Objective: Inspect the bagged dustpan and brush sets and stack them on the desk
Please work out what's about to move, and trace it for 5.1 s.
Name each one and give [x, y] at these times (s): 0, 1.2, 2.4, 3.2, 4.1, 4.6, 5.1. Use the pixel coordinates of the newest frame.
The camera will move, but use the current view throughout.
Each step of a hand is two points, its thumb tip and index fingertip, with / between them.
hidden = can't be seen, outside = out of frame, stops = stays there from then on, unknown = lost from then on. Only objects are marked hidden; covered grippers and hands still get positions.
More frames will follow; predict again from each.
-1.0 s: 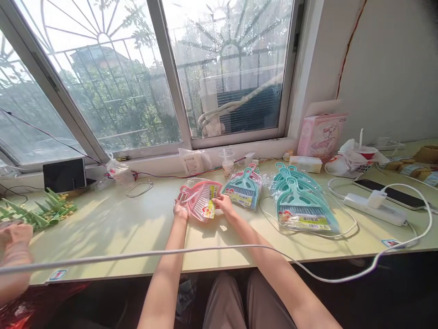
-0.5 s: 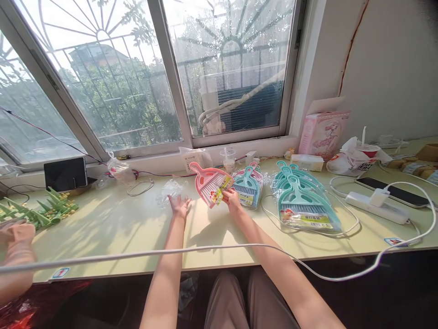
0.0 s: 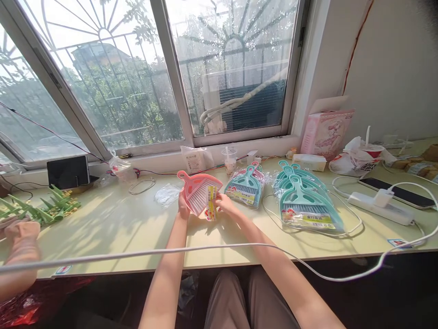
pink dustpan: [199, 192] [214, 190] [208, 189] [210, 191] [183, 191] [184, 193] [193, 198]
small pink brush: [197, 193] [219, 190] [212, 189] [215, 188] [214, 192] [218, 186] [229, 192]
yellow label card: [211, 203] [219, 211] stops
left hand: [185, 186]/[194, 184] [213, 201]/[213, 189] [208, 197]/[210, 186] [205, 196]/[209, 188] [172, 196]/[170, 191] [173, 195]/[171, 193] [176, 195]/[173, 194]
right hand: [212, 202]/[211, 198] [215, 193]/[218, 194] [212, 195]/[212, 186] [212, 193]/[213, 187] [212, 192]/[215, 188] [219, 187]/[222, 184] [228, 194]/[230, 192]

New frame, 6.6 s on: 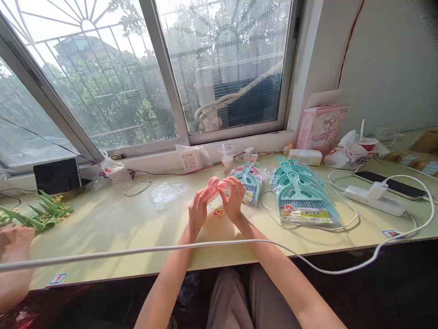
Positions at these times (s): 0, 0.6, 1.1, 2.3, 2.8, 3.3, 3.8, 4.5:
pink dustpan: [209, 193] [213, 199] [214, 199] [212, 197] [180, 196] [181, 192] [203, 186] [200, 186]
small pink brush: [220, 187] [214, 192] [214, 192] [211, 190] [176, 193] [177, 189] [202, 185] [200, 186]
yellow label card: [218, 211] [218, 211] [218, 211] [218, 211] [203, 202] [211, 195] [221, 187] [215, 192]
left hand: [204, 199]/[208, 189] [204, 199]/[207, 190] [206, 198]/[208, 191] [204, 191]/[203, 188] [170, 196]/[173, 199] [172, 195]/[171, 199] [202, 193]/[203, 190] [206, 195]/[201, 182]
right hand: [219, 187]/[220, 181] [214, 189]/[211, 187] [213, 188]/[213, 189] [218, 186]/[215, 183] [209, 211]/[204, 207] unknown

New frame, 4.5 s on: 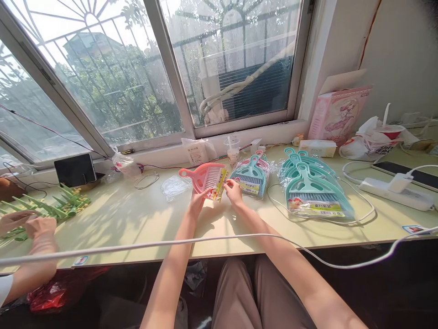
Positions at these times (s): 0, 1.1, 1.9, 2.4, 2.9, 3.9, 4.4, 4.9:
pink dustpan: [205, 179] [210, 180] [214, 183] [212, 186] [212, 187] [212, 187] [211, 179] [216, 174]
small pink brush: [205, 178] [208, 179] [211, 182] [210, 185] [209, 186] [208, 187] [210, 178] [215, 172]
clear plastic bag: [174, 187] [174, 187] [181, 193] [181, 192] [184, 184] [197, 185] [197, 179] [210, 175]
left hand: [211, 188]/[206, 175] [192, 182]/[192, 179] [199, 193]/[198, 190] [192, 190]/[189, 190] [187, 185]/[188, 185] [205, 184]/[206, 184] [189, 179]/[185, 177] [209, 184]/[214, 178]

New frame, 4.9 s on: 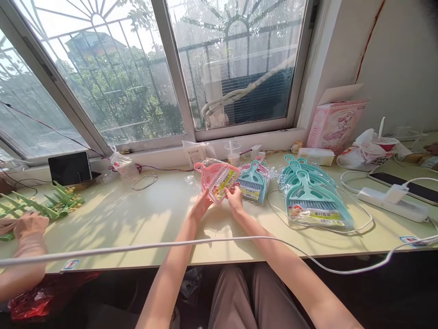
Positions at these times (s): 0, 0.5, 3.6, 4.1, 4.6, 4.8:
left hand: [211, 188]/[215, 182] [216, 190]/[223, 184] [218, 195]/[213, 184] [218, 196]/[207, 177] [215, 189]/[216, 183] [220, 193]/[218, 186]

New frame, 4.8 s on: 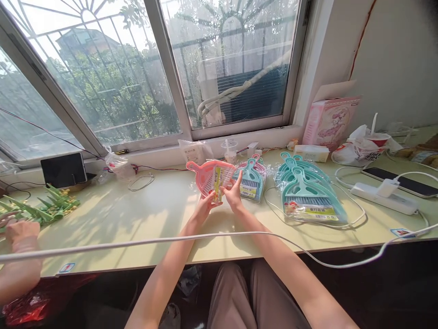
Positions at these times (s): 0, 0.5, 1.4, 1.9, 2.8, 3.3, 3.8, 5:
pink dustpan: [213, 177] [211, 176] [213, 177] [200, 181] [209, 187] [212, 185] [213, 184] [209, 178]
small pink brush: [210, 176] [209, 175] [212, 176] [198, 179] [208, 184] [211, 182] [212, 182] [208, 175]
yellow label card: [218, 183] [221, 182] [222, 183] [207, 182] [214, 192] [217, 191] [217, 192] [210, 191]
clear plastic bag: [215, 179] [213, 178] [215, 179] [201, 182] [210, 188] [213, 186] [214, 186] [209, 180]
left hand: [216, 192]/[215, 184] [216, 191]/[212, 182] [221, 193]/[220, 188] [204, 191]/[204, 187] [203, 199]/[204, 198] [209, 201]/[210, 201] [209, 202]/[210, 201] [201, 186]/[197, 180]
right hand: [220, 185]/[240, 171] [222, 185]/[238, 172] [225, 185]/[242, 174] [235, 181]/[236, 167] [225, 181]/[225, 183] [229, 180]/[227, 182] [231, 180]/[229, 178] [216, 190]/[221, 176]

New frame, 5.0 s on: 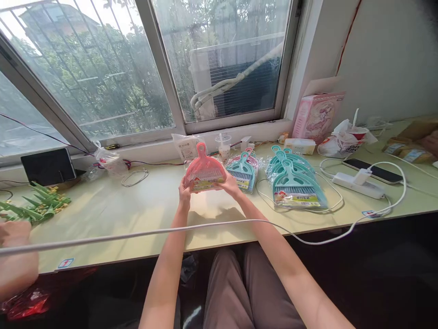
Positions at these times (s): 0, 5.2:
pink dustpan: [205, 172] [246, 169]
small pink brush: [204, 169] [246, 166]
yellow label card: [206, 185] [240, 179]
clear plastic bag: [205, 174] [245, 170]
left hand: [197, 180]/[193, 174] [196, 182]/[200, 182]
right hand: [212, 183]/[216, 169] [241, 181]/[239, 182]

